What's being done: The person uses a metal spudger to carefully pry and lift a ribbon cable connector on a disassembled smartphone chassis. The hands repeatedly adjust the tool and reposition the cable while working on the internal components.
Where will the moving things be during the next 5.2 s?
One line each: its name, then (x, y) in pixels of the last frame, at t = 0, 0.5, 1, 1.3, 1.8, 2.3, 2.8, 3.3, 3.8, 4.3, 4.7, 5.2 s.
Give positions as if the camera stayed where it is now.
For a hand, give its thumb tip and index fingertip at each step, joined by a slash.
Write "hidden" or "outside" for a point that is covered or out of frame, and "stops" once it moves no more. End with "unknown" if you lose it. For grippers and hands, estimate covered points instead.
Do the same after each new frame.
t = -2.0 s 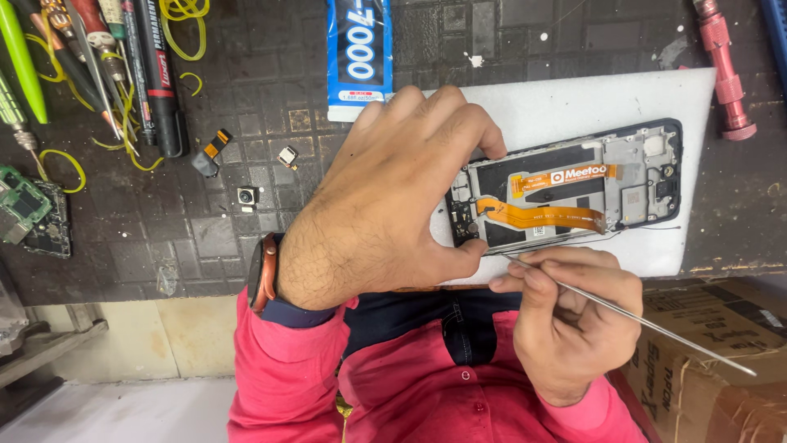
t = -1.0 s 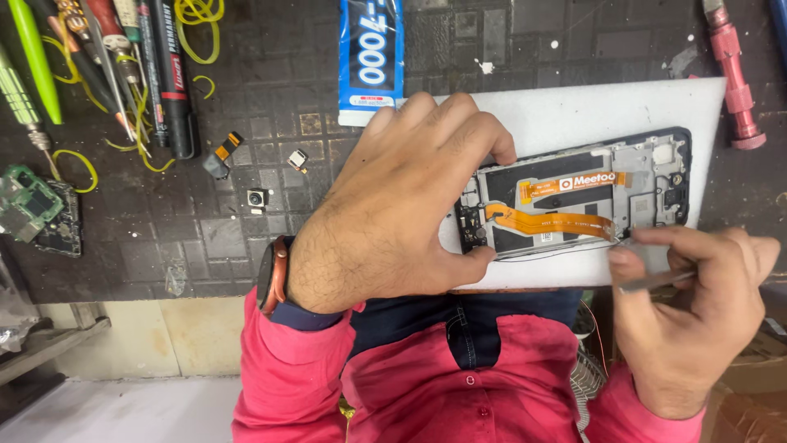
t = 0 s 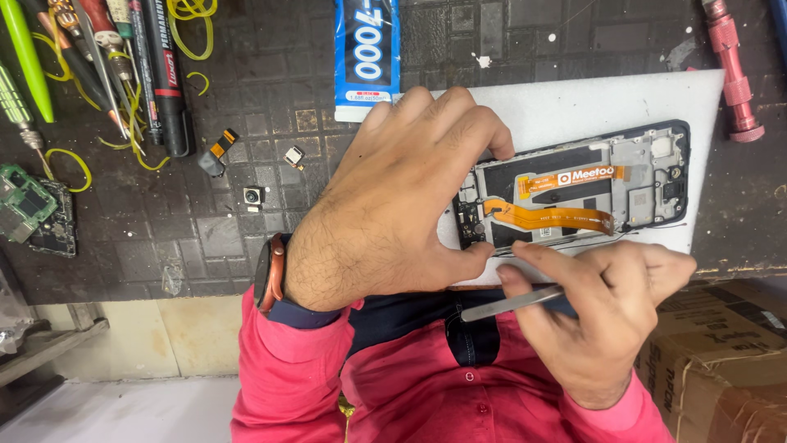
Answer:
long metal tweezers: (529, 299) (535, 297) (532, 287) (525, 274) (683, 368) (642, 297) (633, 284) (632, 284) (635, 283) (644, 283) (642, 275) (662, 289)
left hand: (478, 246)/(498, 154) (479, 247)/(497, 156) (482, 249)/(496, 159) (477, 243)/(494, 154) (478, 247)/(496, 158) (478, 246)/(495, 156) (479, 249)/(495, 159) (484, 254)/(495, 167) (482, 252)/(497, 163) (483, 248)/(496, 157) (491, 256)/(500, 156) (494, 255)/(501, 156)
right hand: (503, 274)/(533, 245) (508, 263)/(526, 244) (498, 259)/(522, 247) (526, 258)/(534, 246) (593, 319)/(591, 295) (568, 269)/(596, 263) (564, 265)/(590, 260) (562, 263)/(591, 259) (558, 260)/(592, 255) (567, 257)/(601, 257) (565, 254)/(598, 254) (579, 257)/(613, 259)

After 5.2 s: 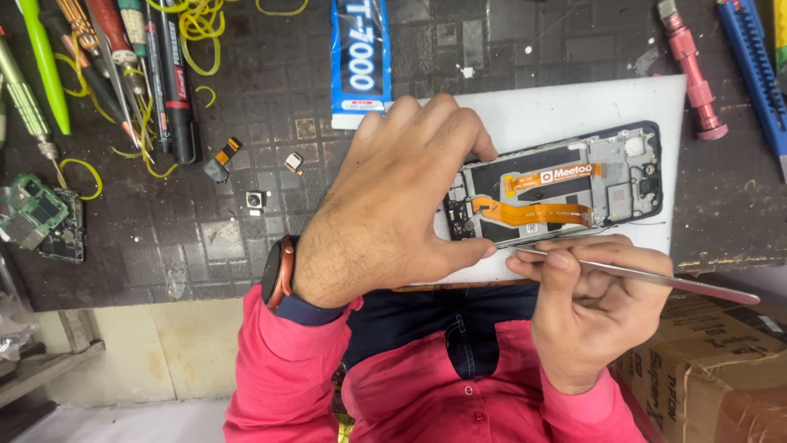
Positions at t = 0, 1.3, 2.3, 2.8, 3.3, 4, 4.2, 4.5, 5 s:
long metal tweezers: (637, 274) (659, 268) (667, 264) (676, 258) (688, 258) (696, 259) (704, 279) (657, 294) (628, 266)
right hand: (561, 249)/(593, 251) (584, 239)/(620, 239) (603, 237)/(640, 239) (620, 232)/(653, 240) (637, 237)/(670, 246) (658, 248)/(679, 253) (678, 272)/(698, 265) (611, 280)/(644, 279) (568, 258)/(592, 248)

